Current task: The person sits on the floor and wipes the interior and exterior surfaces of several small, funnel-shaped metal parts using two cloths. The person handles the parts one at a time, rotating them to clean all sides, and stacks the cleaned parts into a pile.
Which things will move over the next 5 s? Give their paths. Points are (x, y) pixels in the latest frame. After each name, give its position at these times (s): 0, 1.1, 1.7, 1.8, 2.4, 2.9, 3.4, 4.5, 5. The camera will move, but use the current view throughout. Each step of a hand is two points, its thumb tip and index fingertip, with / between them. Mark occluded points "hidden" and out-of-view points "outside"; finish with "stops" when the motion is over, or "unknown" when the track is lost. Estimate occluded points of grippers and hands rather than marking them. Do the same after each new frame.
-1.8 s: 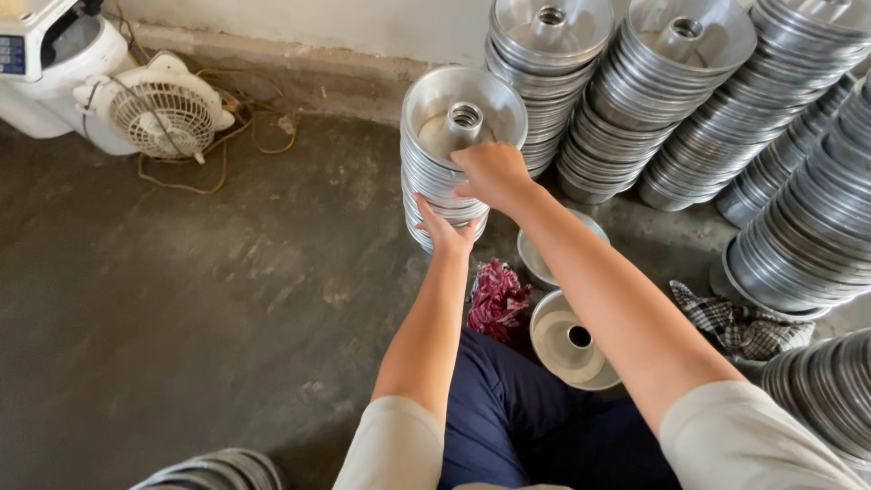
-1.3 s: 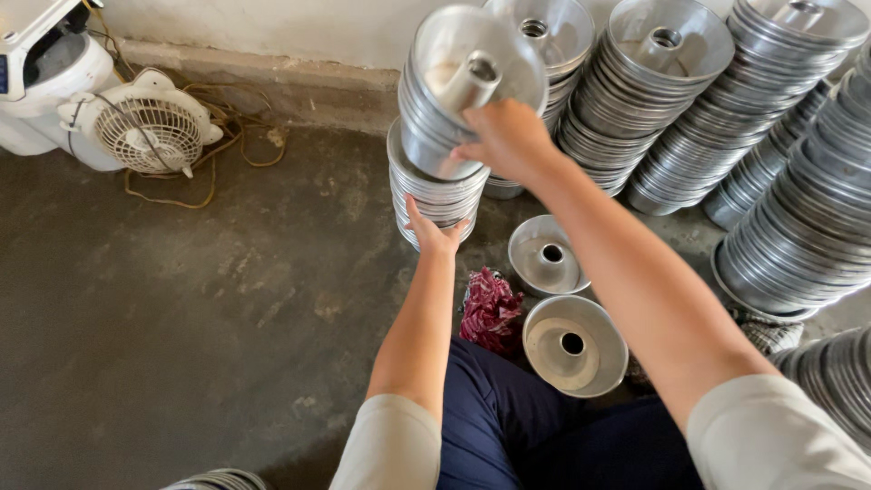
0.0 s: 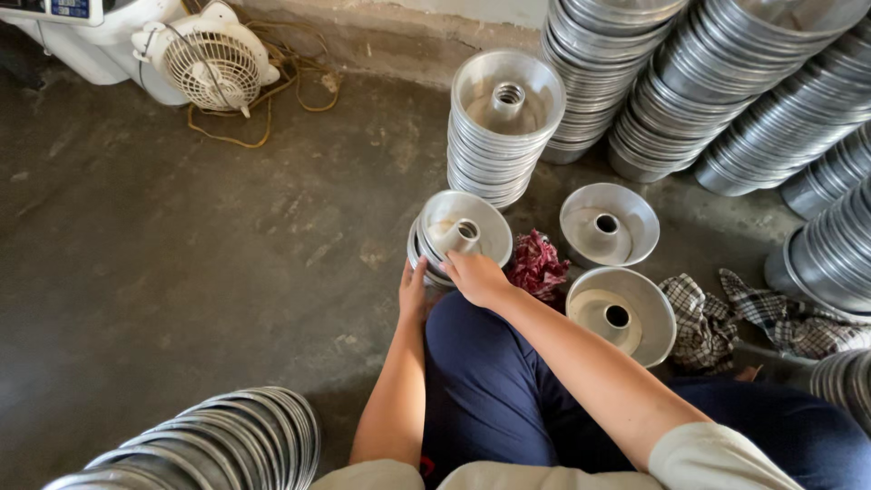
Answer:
aluminum tube cake pan: (465, 231) (489, 224) (601, 263) (607, 266) (647, 269) (664, 278) (581, 244) (467, 218) (506, 224)
aluminum tube cake pan: hidden hidden (571, 263) (581, 261) (584, 271) (450, 224) (484, 233) stops
short nested stack of tube pans: (427, 252) (450, 259) stops
red patterned cloth: (536, 265) (536, 265) (536, 265) (536, 265) (536, 265) (536, 265) hidden (568, 228) (589, 295)
left hand: (420, 263)/(416, 256) (433, 239)/(435, 221) (538, 249)/(540, 235) (539, 251)/(549, 245) (529, 242)/(554, 241) (398, 235)/(406, 236) (536, 252)/(519, 221) (417, 225)/(428, 207) (462, 226)/(470, 204)
right hand: (442, 265)/(452, 266) (482, 274)/(487, 265) (561, 267)/(566, 263) (559, 260)/(574, 271) (615, 323)/(612, 319) (620, 323)/(635, 322) (576, 311)/(572, 293) (585, 218)/(583, 206) (640, 212)/(601, 233)

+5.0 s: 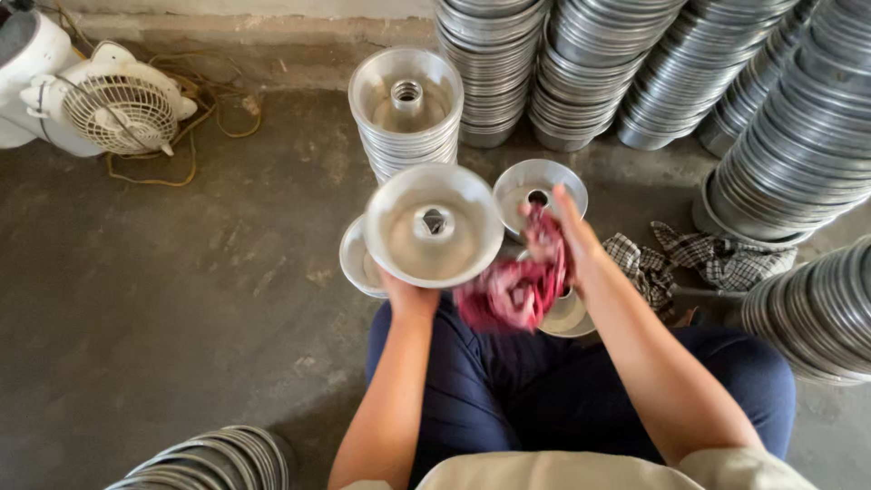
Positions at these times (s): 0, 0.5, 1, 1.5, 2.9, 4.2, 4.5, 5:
aluminum tube cake pan: (433, 225) (555, 211) (588, 205) (517, 239) (521, 280) (533, 258) (519, 259) (525, 276)
red patterned cloth: (517, 283) (588, 311) (610, 312) (574, 332) (543, 279) (547, 261) (527, 303) (529, 327)
black and white checkered cloth: hidden (448, 233) (471, 219) (453, 308) (471, 327) (501, 328) (484, 317) (487, 312)
left hand: (388, 234)/(395, 210) (483, 248)/(466, 216) (444, 205)/(457, 212) (446, 242)/(479, 227) (504, 280)/(496, 253) (511, 291)/(507, 259) (483, 265)/(495, 258) (481, 271)/(487, 263)
right hand: (561, 191)/(529, 218) (592, 247)/(588, 250) (618, 244)/(619, 260) (559, 264)/(560, 242) (516, 275)/(525, 264) (510, 274)/(508, 265) (511, 322)/(512, 289) (509, 338)/(510, 304)

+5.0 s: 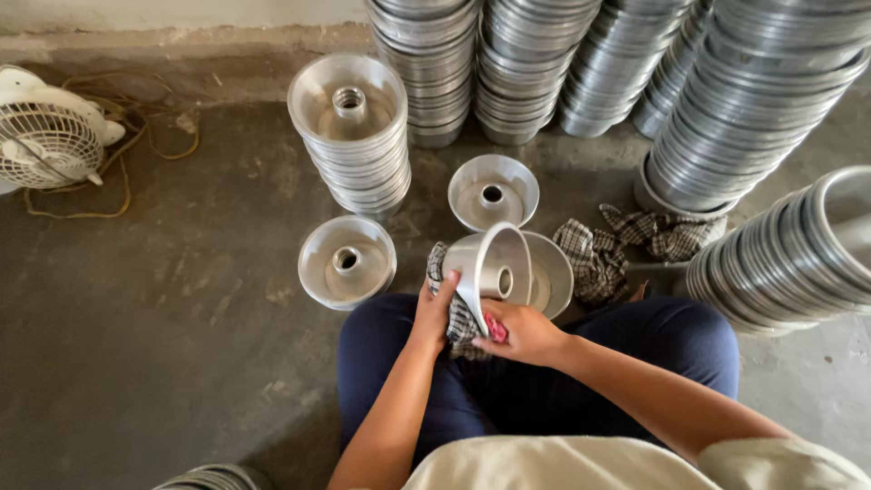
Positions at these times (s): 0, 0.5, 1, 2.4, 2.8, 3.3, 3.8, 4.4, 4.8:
aluminum tube cake pan: (490, 275) (488, 267) (491, 272) (825, 194) outside outside stops
aluminum tube cake pan: (347, 260) (347, 260) (347, 260) (347, 260) (347, 260) (347, 260) (344, 260) (349, 260) (371, 231)
red patterned cloth: (495, 327) (495, 314) (491, 318) (776, 297) outside (661, 233) (409, 255) (411, 258) (446, 237)
black and white checkered cloth: (457, 313) (460, 318) (458, 324) (462, 298) (462, 297) (442, 285) (297, 350) (296, 322) (322, 294)
left hand: (448, 273)/(453, 264) (442, 272)/(458, 263) (443, 273)/(456, 265) (426, 257)/(460, 256) (426, 255)/(460, 254) (401, 253)/(423, 246) (303, 290)/(262, 298) (307, 269)/(299, 273) (316, 239)/(308, 245)
right hand: (480, 337)/(478, 303) (474, 332)/(474, 302) (474, 333)/(472, 297) (823, 272)/(853, 260) outside (658, 226)/(670, 203) (385, 249)/(408, 239) (385, 248)/(403, 238) (424, 231)/(426, 210)

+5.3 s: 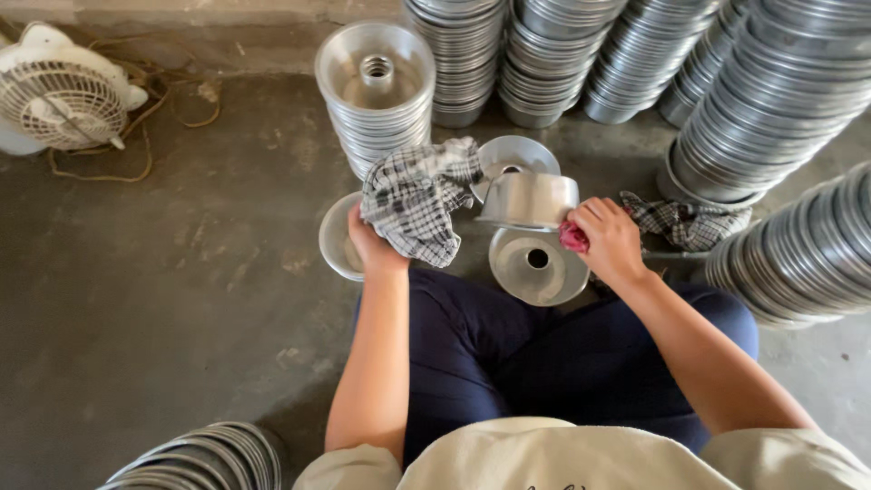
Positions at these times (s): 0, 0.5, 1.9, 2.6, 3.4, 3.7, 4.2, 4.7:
aluminum tube cake pan: (528, 203) (536, 213) (506, 225) (495, 241) (507, 228) (504, 247) (503, 245) (523, 248)
red patterned cloth: (573, 235) (576, 250) (571, 182) (512, 212) (523, 201) (495, 264) (505, 267) (504, 262)
black and white checkered cloth: (419, 199) (435, 226) (429, 232) (431, 236) (437, 240) (434, 240) (434, 240) (449, 237)
left hand: (361, 198)/(386, 173) (401, 212)/(411, 195) (447, 220)/(468, 218) (468, 230)/(462, 205) (477, 239)/(461, 206) (471, 234)/(463, 206) (473, 235)/(464, 207) (477, 230)/(483, 213)
right hand: (570, 236)/(573, 222) (573, 243)/(575, 233) (553, 204)/(563, 179) (481, 259)/(483, 243) (508, 203)/(486, 206) (496, 285)/(503, 294) (499, 284)/(496, 275) (486, 319)/(489, 273)

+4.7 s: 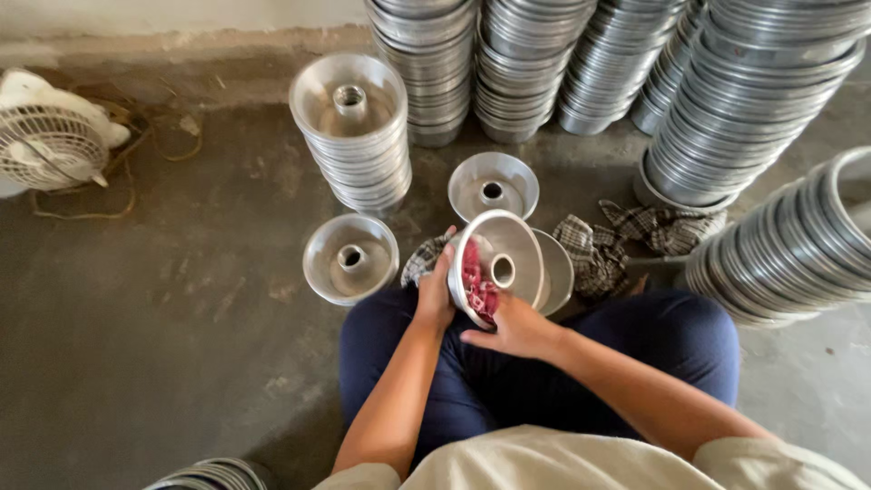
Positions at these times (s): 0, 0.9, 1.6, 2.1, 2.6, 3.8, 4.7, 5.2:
aluminum tube cake pan: (859, 204) (859, 204) (859, 204) (859, 204) (859, 204) outside outside outside
aluminum tube cake pan: (495, 268) (491, 224) (497, 239) (478, 260) (488, 250) (563, 256) (573, 253) (646, 223)
red patterned cloth: (478, 283) (493, 270) (538, 258) (488, 239) (501, 261) (606, 254) (642, 256) (798, 252)
black and white checkered cloth: (425, 260) (420, 266) (447, 269) (428, 269) (427, 263) (492, 259) (513, 257) (618, 244)
tall nested stack of tube pans: (788, 249) (788, 249) (788, 249) (788, 249) (788, 249) (840, 299) outside outside
left hand: (451, 252)/(457, 235) (449, 238)/(468, 227) (489, 251)/(480, 251) (464, 256)/(466, 253) (463, 255)/(468, 249) (540, 250)/(543, 243) (568, 247)/(571, 248) (665, 265)/(661, 257)
right hand: (463, 340)/(464, 294) (480, 289)/(495, 260) (533, 238)/(521, 236) (474, 306)/(482, 275) (649, 240)/(654, 230) (686, 283)/(697, 283) (713, 300)/(732, 305) (748, 240)/(712, 230)

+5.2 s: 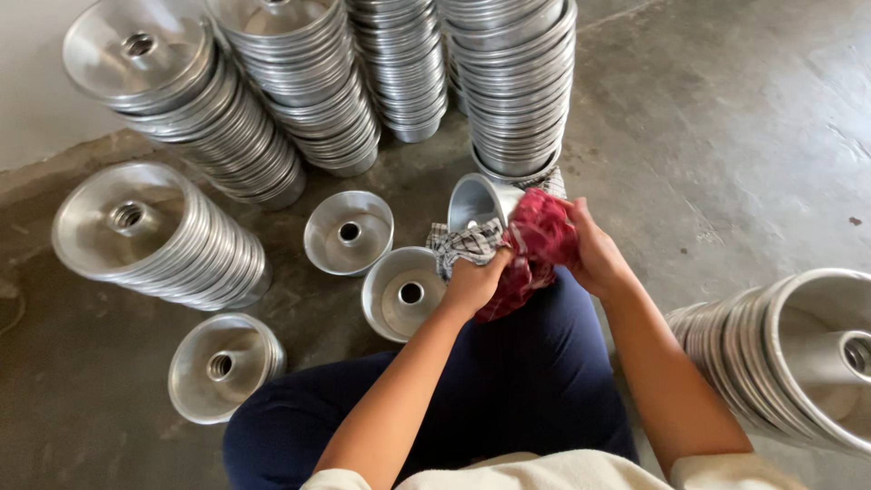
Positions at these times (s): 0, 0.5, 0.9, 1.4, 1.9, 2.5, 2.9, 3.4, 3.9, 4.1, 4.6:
aluminum tube cake pan: (487, 214) (551, 217) (585, 203) (607, 230) (605, 244) stops
aluminum tube cake pan: (220, 367) (220, 367) (220, 367) (220, 367) (220, 367) (220, 367) (244, 344) (307, 305) (299, 306) (289, 297) (349, 254)
short nested stack of tube pans: (234, 370) (234, 370) (234, 370) (234, 370) (234, 370) (234, 370) (254, 353) (315, 316) (307, 317) (300, 328) (284, 317)
red patterned cloth: (532, 246) (577, 287) (577, 287) (577, 287) (435, 330) (195, 414) (211, 404) (309, 344) (295, 355) (276, 357) (303, 295)
black and white checkered cloth: (467, 245) (507, 255) (488, 249) (446, 312) (434, 321) (161, 441) (200, 426) (237, 338) (236, 334) (227, 333) (254, 332)
left hand: (511, 251)/(510, 242) (552, 288)/(583, 256) (513, 247)/(519, 241) (497, 329)/(479, 321) (476, 333)/(465, 316) (169, 405)/(175, 410) (231, 379)/(235, 401) (277, 330)/(260, 333) (259, 322)/(252, 329) (256, 324)/(246, 328) (265, 314)/(265, 308)
right hand: (569, 203)/(542, 201) (620, 202)/(611, 183) (622, 226)/(615, 217) (624, 251)/(641, 254) (448, 295)/(446, 290) (262, 332)/(271, 316) (279, 329)/(284, 309) (346, 290)/(359, 279) (335, 286)/(344, 276) (327, 285)/(335, 267) (395, 254)/(394, 247)

